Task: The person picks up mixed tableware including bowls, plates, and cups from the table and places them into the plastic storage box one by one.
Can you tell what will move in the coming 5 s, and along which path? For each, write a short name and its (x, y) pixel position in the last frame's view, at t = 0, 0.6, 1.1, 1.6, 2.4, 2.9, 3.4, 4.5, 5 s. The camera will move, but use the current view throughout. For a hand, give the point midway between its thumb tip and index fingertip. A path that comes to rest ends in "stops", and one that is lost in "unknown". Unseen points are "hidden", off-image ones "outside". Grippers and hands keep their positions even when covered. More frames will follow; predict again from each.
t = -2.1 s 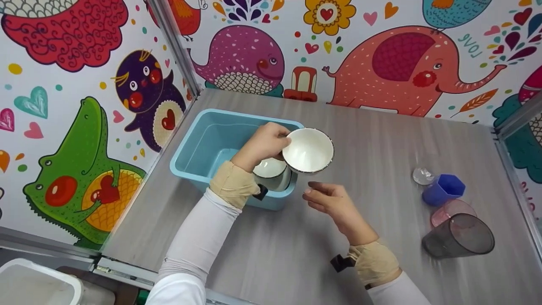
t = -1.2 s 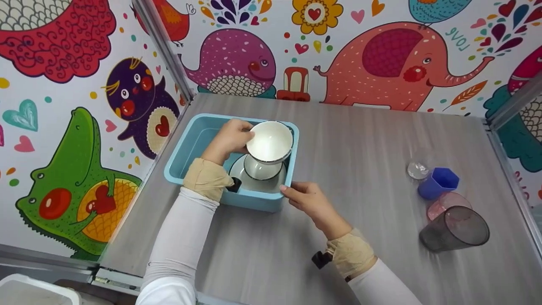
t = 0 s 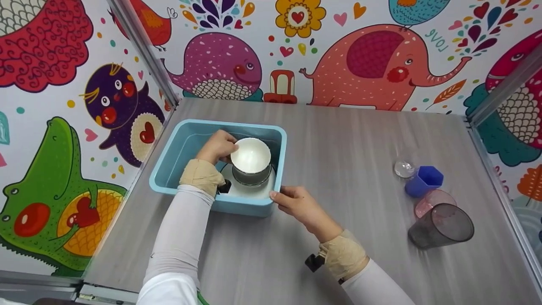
white bowl with dark rim: (251, 157) (251, 162) (251, 164) (252, 165) (252, 165) (254, 162) (252, 161) (252, 172) (252, 172)
right hand: (269, 195) (269, 195) (270, 195) (270, 195) (269, 195) (271, 195) (271, 195) (290, 192) (306, 193)

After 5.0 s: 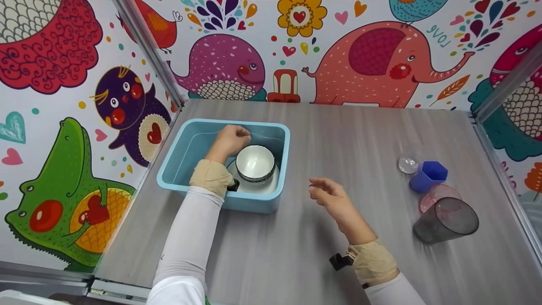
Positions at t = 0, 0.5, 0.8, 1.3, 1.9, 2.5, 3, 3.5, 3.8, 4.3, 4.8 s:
tall smoky gray tumbler: (446, 220) (446, 220) (446, 220) (446, 220) (446, 220) (446, 220) (446, 220) (446, 220) (434, 222) stops
left hand: (250, 140) (261, 135) (272, 139) (283, 148) (295, 153) (296, 154) (298, 157) (300, 163) stops
right hand: (309, 189) (323, 187) (331, 187) (341, 188) (361, 188) (381, 183) (406, 182) (434, 188) (438, 195) (437, 203) (437, 204)

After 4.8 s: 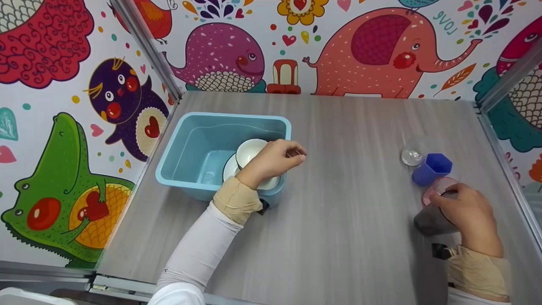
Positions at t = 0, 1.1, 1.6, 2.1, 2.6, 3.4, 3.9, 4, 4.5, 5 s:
tall smoky gray tumbler: (439, 216) (396, 194) (377, 189) (363, 185) (349, 180) (339, 182) (334, 181) (332, 181) (329, 181) (327, 182)
left hand: (305, 160) (311, 164) (313, 164) (319, 163) (328, 165) (342, 172) (345, 175) stops
right hand: (441, 197) (398, 176) (378, 169) (363, 164) (351, 161) (340, 160) (337, 159) stops

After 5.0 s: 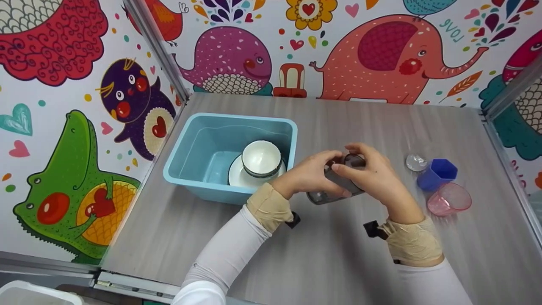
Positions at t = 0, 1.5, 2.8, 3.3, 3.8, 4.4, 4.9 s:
tall smoky gray tumbler: (335, 181) (315, 145) (272, 122) (244, 121) (232, 120) (226, 128) (224, 136)
left hand: (349, 179) (319, 140) (277, 108) (250, 108) (234, 110) (225, 121) (220, 131)
right hand: (339, 160) (330, 160) (285, 175) (279, 181) stops

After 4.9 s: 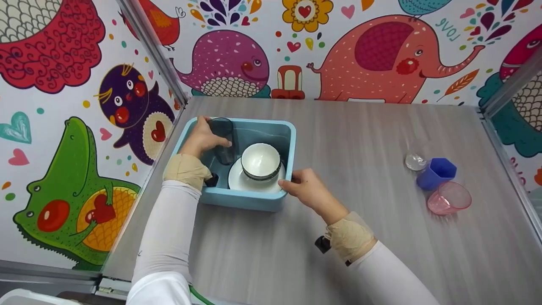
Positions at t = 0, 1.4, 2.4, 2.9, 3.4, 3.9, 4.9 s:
tall smoky gray tumbler: (223, 141) (223, 147) (228, 151) (231, 153) (226, 147) stops
left hand: (219, 135) (216, 145) (217, 144) (223, 136) (232, 131) (250, 130) (263, 133)
right hand: (278, 186) (279, 185) (282, 183) (291, 181) (307, 179) (328, 175) (355, 176)

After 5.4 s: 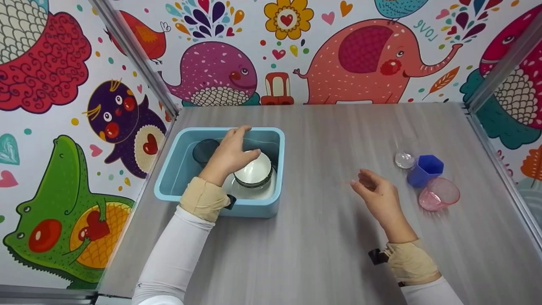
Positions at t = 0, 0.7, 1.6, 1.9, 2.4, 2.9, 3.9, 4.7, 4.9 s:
translucent pink cup: (438, 195) (438, 195) (438, 195) (438, 195) (437, 192) (436, 193) (417, 196) (383, 186) (373, 185)
left hand: (255, 143) (263, 144) (269, 149) (268, 149) (270, 149) (277, 153) (282, 155) (297, 161) (301, 163)
right hand: (355, 180) (379, 180) (420, 183) (428, 185) (436, 189) (442, 191) (423, 191) (387, 184) (377, 183)

